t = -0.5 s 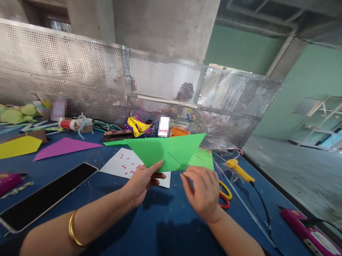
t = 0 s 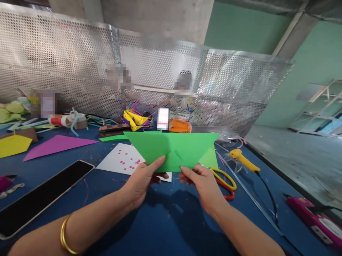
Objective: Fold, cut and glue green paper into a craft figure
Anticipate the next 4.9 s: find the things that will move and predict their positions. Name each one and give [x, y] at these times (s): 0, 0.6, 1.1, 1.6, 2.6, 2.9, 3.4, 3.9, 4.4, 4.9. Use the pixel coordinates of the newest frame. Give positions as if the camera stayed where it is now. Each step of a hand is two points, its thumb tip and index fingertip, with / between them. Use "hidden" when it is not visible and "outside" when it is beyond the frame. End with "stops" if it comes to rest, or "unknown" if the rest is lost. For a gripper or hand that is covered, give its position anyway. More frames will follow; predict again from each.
folded green paper: [173, 150] [179, 149] [170, 146] [179, 154] [174, 147] [174, 150] [159, 141] [151, 137] [146, 131] [155, 140]
red and yellow scissors: [220, 181] [220, 181] [220, 181] [220, 181] [220, 181] [220, 181] [212, 176] [206, 170] [187, 188] [186, 191]
left hand: [167, 156]/[166, 161] [170, 160]/[169, 170] [166, 155]/[164, 166] [179, 169]/[177, 184] [173, 164]/[169, 168] [177, 170]/[175, 172] [166, 158]/[164, 159] [159, 150]/[159, 151] [155, 146]/[154, 148] [165, 157]/[164, 160]
right hand: [181, 165]/[182, 173] [183, 164]/[184, 170] [196, 158]/[199, 160] [184, 168]/[188, 160] [185, 163]/[187, 164] [180, 169]/[181, 170] [224, 183]/[217, 177] [203, 174]/[196, 162] [181, 192]/[179, 183] [178, 192]/[179, 189]

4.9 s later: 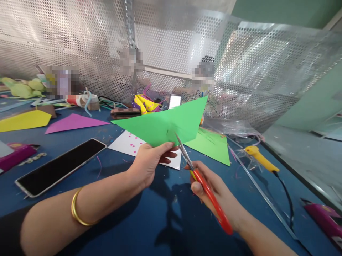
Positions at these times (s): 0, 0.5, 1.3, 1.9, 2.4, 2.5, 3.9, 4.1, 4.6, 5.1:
folded green paper: [167, 124] [169, 127] [172, 126] [171, 129] [171, 128] [171, 128] [172, 131] [172, 131] [172, 132] [174, 134]
red and yellow scissors: [200, 179] [198, 179] [198, 181] [198, 181] [196, 183] [196, 183] [197, 186] stops
left hand: [176, 143]/[175, 146] [177, 145]/[177, 148] [179, 145]/[178, 147] [173, 136]/[173, 140] [175, 140]/[172, 140] [175, 140]/[172, 139] [178, 142]/[173, 141] stops
right hand: [191, 179]/[189, 176] [191, 176]/[187, 175] [182, 178]/[184, 172] [185, 174]/[189, 174] [182, 180]/[185, 177] [182, 179]/[186, 178] [183, 180]/[183, 183] [188, 170]/[188, 183] [189, 168]/[187, 183] [185, 188]/[182, 185]

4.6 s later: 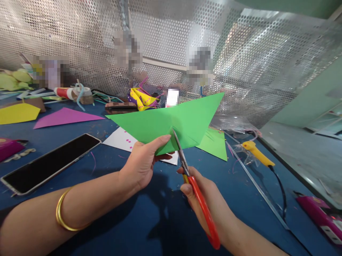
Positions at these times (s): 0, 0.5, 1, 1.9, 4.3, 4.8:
folded green paper: [169, 127] [171, 129] [172, 129] [174, 132] stops
left hand: [173, 136]/[170, 135] [175, 137]/[170, 137] [176, 139]/[172, 137] [177, 139]/[173, 139] [179, 142]/[175, 142] [179, 142]/[174, 142]
right hand: [186, 164]/[183, 179] [181, 184]/[178, 180] [178, 181]/[179, 180] [185, 186]/[178, 177] unknown

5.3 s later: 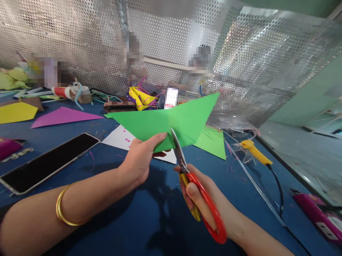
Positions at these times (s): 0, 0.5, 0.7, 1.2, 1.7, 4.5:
folded green paper: [168, 125] [129, 99] [146, 109] [175, 142] [170, 199] [177, 201]
red and yellow scissors: [204, 163] [211, 151] [212, 152] [219, 157] stops
left hand: [168, 133]/[164, 131] [135, 106]/[130, 108] [150, 117]/[144, 118] [174, 148]/[169, 152] outside [175, 204]/[174, 206]

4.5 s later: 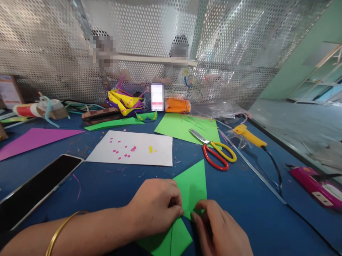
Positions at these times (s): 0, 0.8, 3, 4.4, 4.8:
folded green paper: [179, 206] [179, 199] [176, 201] [178, 201] [175, 199]
left hand: [177, 210]/[177, 213] [186, 218]/[185, 222] unknown
right hand: [196, 212]/[197, 212] [198, 212]/[198, 209] outside/[191, 226] outside/[200, 230] [198, 250]/[189, 222]

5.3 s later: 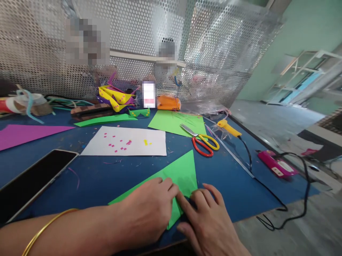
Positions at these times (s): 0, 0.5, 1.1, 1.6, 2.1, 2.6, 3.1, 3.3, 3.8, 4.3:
folded green paper: [171, 183] [169, 183] [169, 182] [170, 181] [170, 181] [170, 180] [171, 182] [170, 178] [187, 195] [184, 196]
left hand: [170, 211]/[164, 215] [169, 213]/[174, 200] [170, 209]/[178, 195] [166, 208]/[167, 206] [164, 213]/[164, 209] [165, 205]/[166, 206] [183, 220]/[176, 209] [175, 214]/[175, 212] [170, 211]/[180, 212] [165, 206]/[171, 204]
right hand: [179, 222]/[175, 192] [181, 223]/[177, 193] [186, 211]/[180, 195] [191, 213]/[183, 195] [192, 217]/[186, 201] [196, 219]/[189, 203] [198, 211]/[191, 204] [196, 202]/[190, 202] [181, 197]/[183, 194] [178, 199]/[182, 195]

